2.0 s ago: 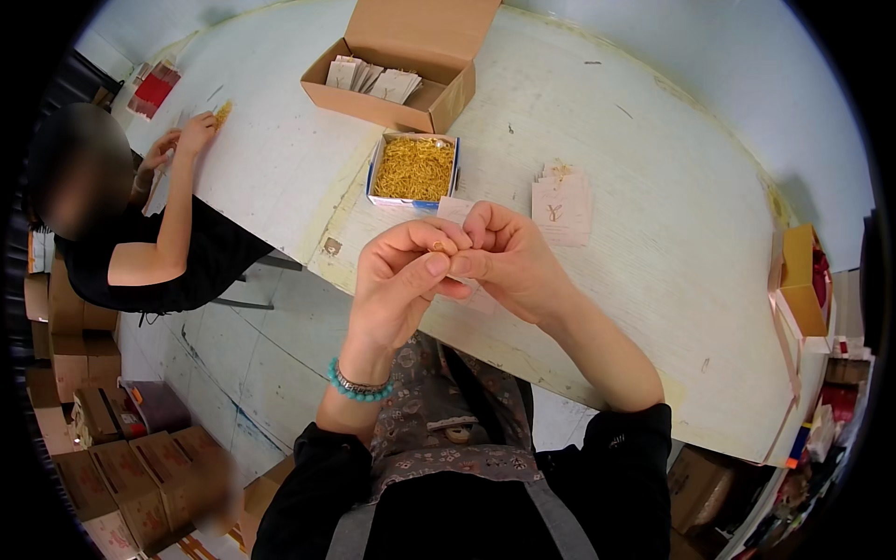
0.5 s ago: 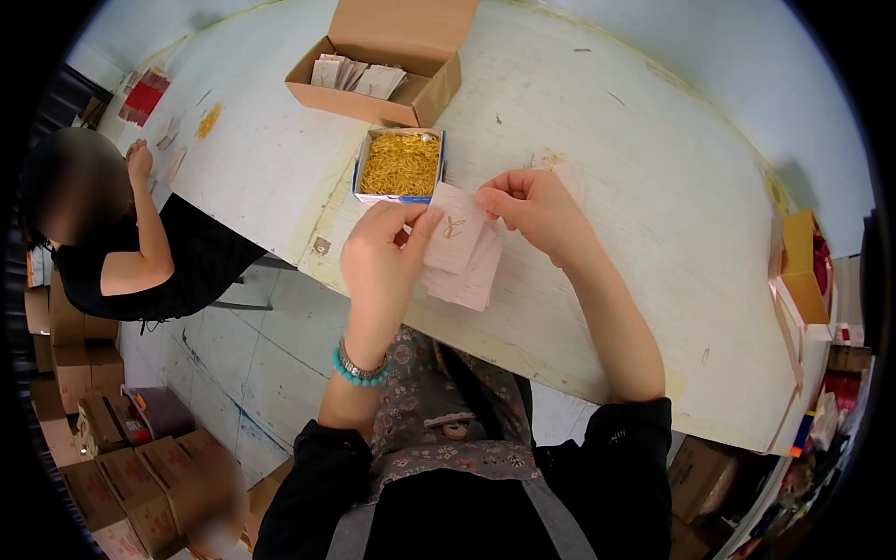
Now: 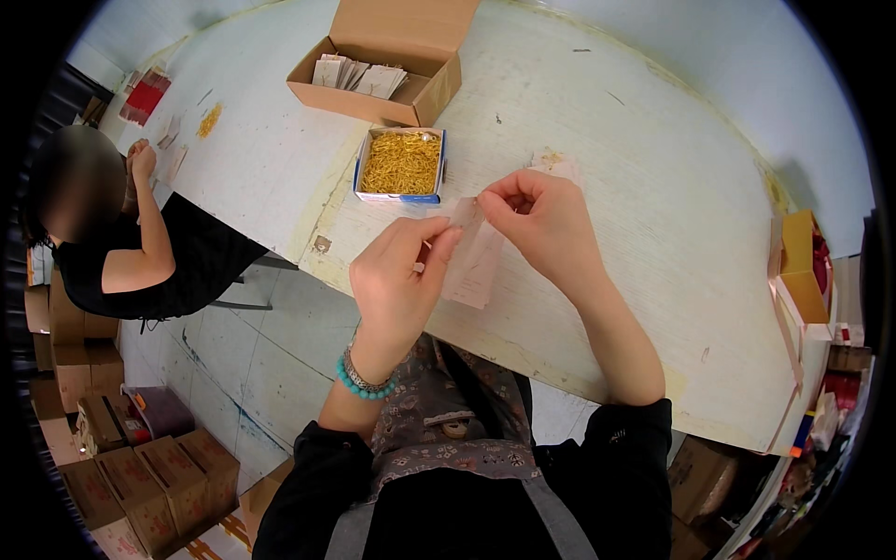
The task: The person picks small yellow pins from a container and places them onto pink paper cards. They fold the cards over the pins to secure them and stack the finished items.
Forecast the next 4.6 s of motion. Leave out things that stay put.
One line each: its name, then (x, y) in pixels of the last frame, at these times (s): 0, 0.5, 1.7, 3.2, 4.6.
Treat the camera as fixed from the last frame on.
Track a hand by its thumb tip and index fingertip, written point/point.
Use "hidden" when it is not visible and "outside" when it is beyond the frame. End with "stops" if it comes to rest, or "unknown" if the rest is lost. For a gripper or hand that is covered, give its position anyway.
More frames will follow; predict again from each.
pink paper tag: (461, 230) (515, 220) (555, 193) stops
pink paper tag: (473, 269) (473, 269) (473, 269) (473, 269) (445, 238)
small gold safety pin: (476, 199) (518, 173) hidden hidden hidden
small gold safety pin: hidden hidden hidden (432, 245) (473, 208)
left hand: (452, 233)/(442, 227) (467, 248)/(460, 238) (406, 252)/(401, 241) (434, 253)/(434, 244) (444, 235)/(426, 232)
right hand: (486, 200)/(491, 204) (526, 162)/(527, 161) (416, 160)/(425, 161) (448, 244)/(433, 261) (481, 205)/(482, 207)

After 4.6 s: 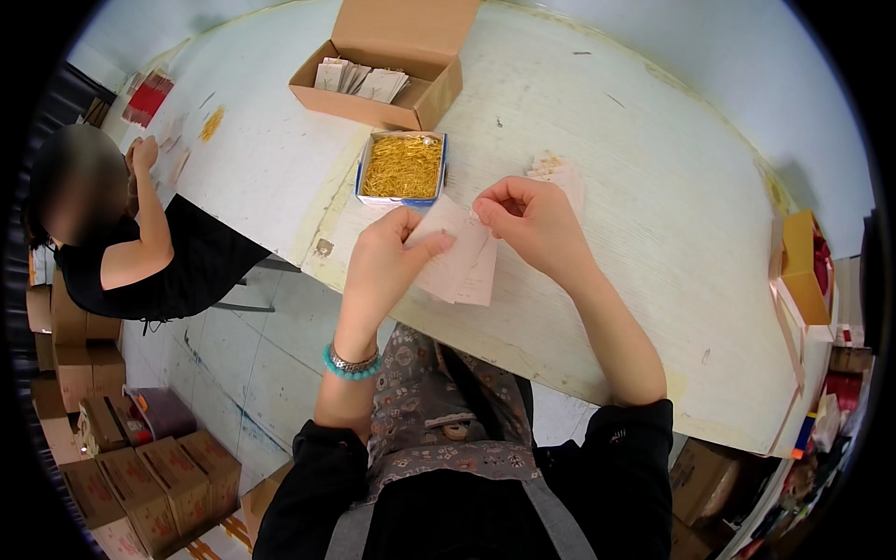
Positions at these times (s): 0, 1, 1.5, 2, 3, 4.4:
pink paper tag: (445, 241) (480, 241) (544, 201) (550, 194) stops
small gold safety pin: hidden hidden hidden hidden (419, 242) (453, 241)
left hand: (445, 238)/(427, 236) (470, 260)/(460, 255) (425, 248)/(419, 234) (404, 253)/(399, 242) (428, 248)/(424, 230) (451, 252)/(441, 243)
right hand: (481, 208)/(482, 211) (493, 179)/(493, 185) (548, 152)/(553, 154) (428, 169)/(429, 165) (436, 239)/(429, 241) (463, 235)/(465, 225)

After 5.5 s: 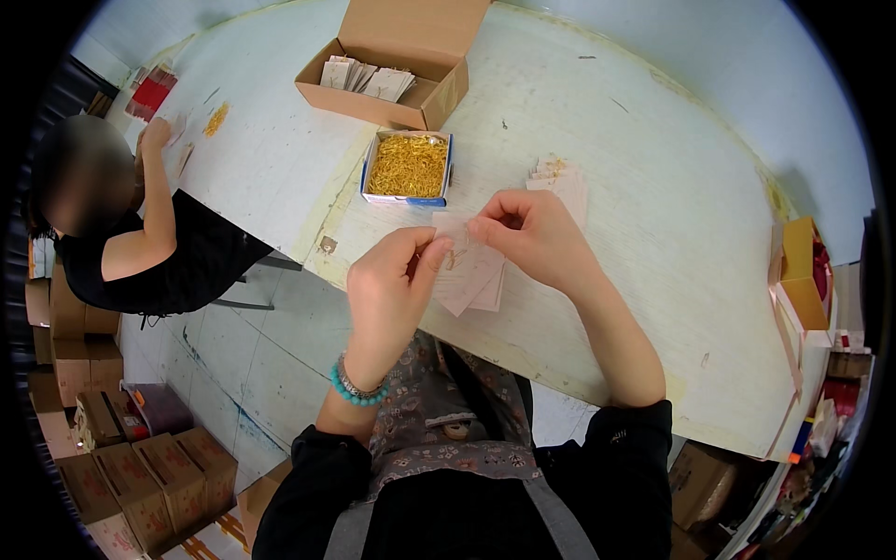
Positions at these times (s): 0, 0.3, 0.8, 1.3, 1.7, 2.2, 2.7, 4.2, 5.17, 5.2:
pink paper tag: (458, 262) (479, 246) (517, 226) (555, 199) (556, 189) hidden hidden hidden hidden hidden
pink paper tag: hidden hidden hidden (517, 230) (509, 231) (537, 192) (373, 244) (401, 249) (401, 204) (402, 210)
small gold safety pin: (468, 225) (475, 214) (527, 175) hidden hidden hidden hidden hidden hidden hidden
small gold safety pin: hidden hidden hidden hidden hidden hidden hidden (455, 164) (440, 231) (441, 232)
left hand: (445, 243)/(433, 241) (464, 257)/(445, 265) (483, 264)/(469, 254) (496, 246)/(489, 202) (441, 251)/(437, 223) (441, 251)/(432, 222) (356, 242)/(372, 235) (380, 235)/(386, 213) (436, 244)/(425, 224) (438, 244)/(426, 224)
right hand: (475, 225)/(486, 231) (483, 205)/(493, 202) (533, 173)/(536, 173) (566, 168)/(569, 168) (531, 260)/(519, 219) (533, 226)/(541, 162) (431, 182)/(435, 175) (462, 159)/(459, 150) (461, 238)/(459, 226) (462, 238)/(460, 227)

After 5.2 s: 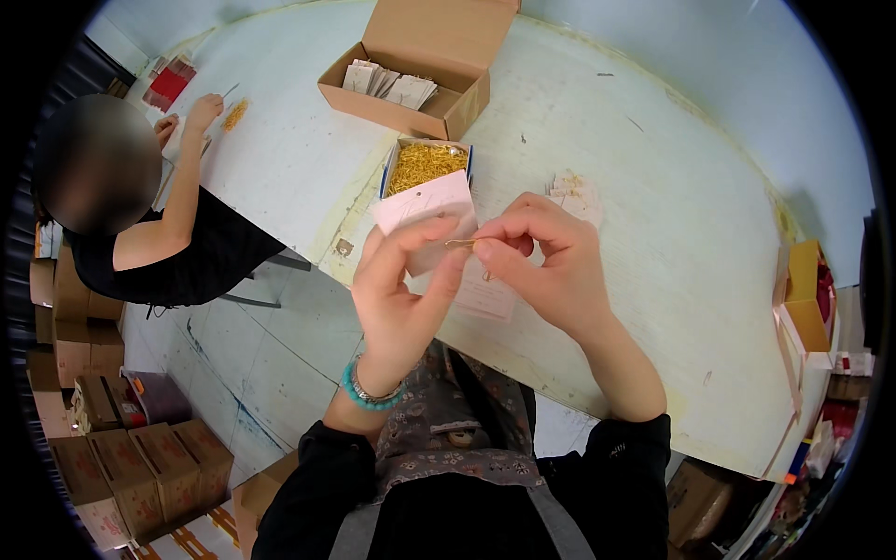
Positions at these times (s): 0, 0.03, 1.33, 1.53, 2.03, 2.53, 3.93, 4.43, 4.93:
pink paper tag: (424, 213) (425, 219) (473, 247) (482, 244) (491, 245) (529, 258) (583, 222) stops
small gold safety pin: (462, 242) (463, 243) (497, 234) (503, 234) (518, 221) (532, 214) hidden hidden hidden
small gold safety pin: hidden hidden hidden hidden hidden hidden hidden (430, 285) (441, 310)
left hand: (457, 255)/(448, 234) (458, 255)/(449, 234) (464, 263)/(457, 233) (472, 257)/(463, 241) (480, 258)/(468, 239) (513, 280)/(520, 244) (426, 272)/(427, 257) (440, 291)/(446, 269) (441, 329)/(436, 302)
right hand: (482, 250)/(480, 238) (483, 250)/(481, 239) (503, 241)/(511, 239) (509, 237)/(519, 238) (519, 211)/(522, 213) (541, 198)/(542, 202) (447, 164)/(445, 163) (452, 286)/(449, 271) (450, 311)/(446, 297)

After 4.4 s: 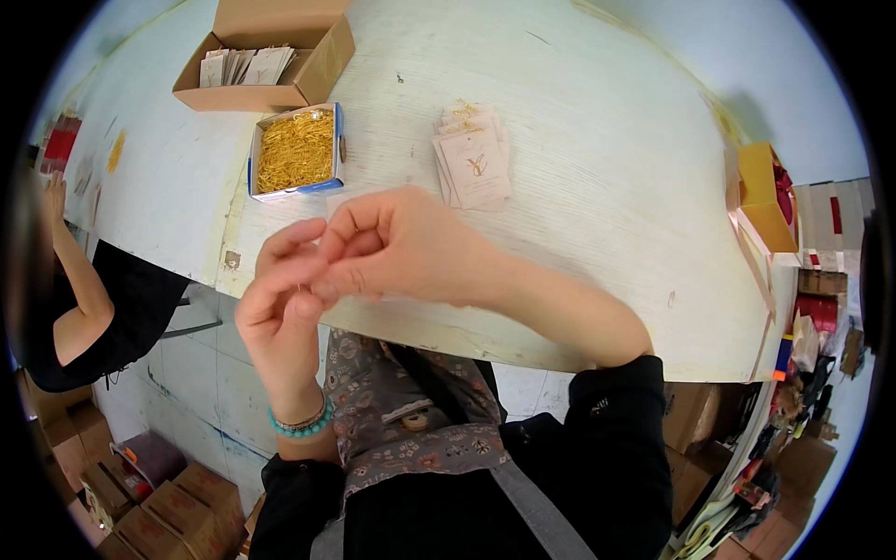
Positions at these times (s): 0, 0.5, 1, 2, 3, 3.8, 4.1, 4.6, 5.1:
pink paper tag: (382, 252) (382, 252) (382, 252) (382, 252) (367, 241) (356, 246) (357, 248) (379, 251) (472, 165)
small gold safety pin: (304, 288) (325, 313) (346, 287) (341, 289) (397, 192) (385, 221) (390, 219) (403, 191) (481, 119)
left hand: (313, 294)/(318, 262) (328, 338)/(317, 305) (340, 295)/(329, 283) (331, 293)/(328, 280) (343, 228)/(333, 230) (342, 252)/(329, 244) (342, 251)/(331, 244) (368, 260)/(357, 250) (366, 241)/(333, 217)
right hand: (329, 281)/(324, 263) (335, 311)/(329, 293) (350, 279)/(356, 289) (346, 283)/(351, 291) (402, 174)/(400, 186) (396, 222)/(404, 220) (400, 223)/(411, 222) (412, 185)/(419, 180) (491, 119)/(503, 118)

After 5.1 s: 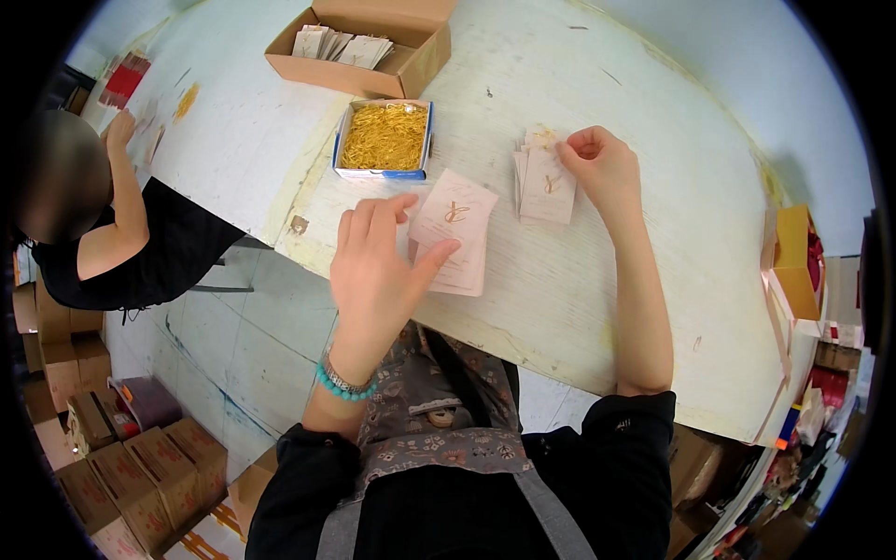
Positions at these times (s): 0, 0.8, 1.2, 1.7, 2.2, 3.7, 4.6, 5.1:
pink paper tag: (454, 213) (454, 213) (454, 213) (454, 213) (454, 213) (444, 211) (497, 191) (526, 187)
small gold safety pin: hidden hidden (395, 124) (416, 204) (400, 243) (464, 179) (495, 141) hidden
left hand: (440, 233)/(415, 204) (407, 218)/(397, 216) (388, 178)/(377, 167) (403, 214)/(399, 196) (407, 247)/(405, 236) (438, 206)/(423, 182) (488, 226)/(470, 209) (426, 241)/(387, 202)
right hand: (566, 145)/(576, 147) (404, 135)/(408, 131) (401, 124)/(404, 125) (424, 205)/(422, 206) (419, 249)/(405, 260) (468, 181)/(480, 190) (507, 132)/(503, 131) (525, 135)/(528, 128)

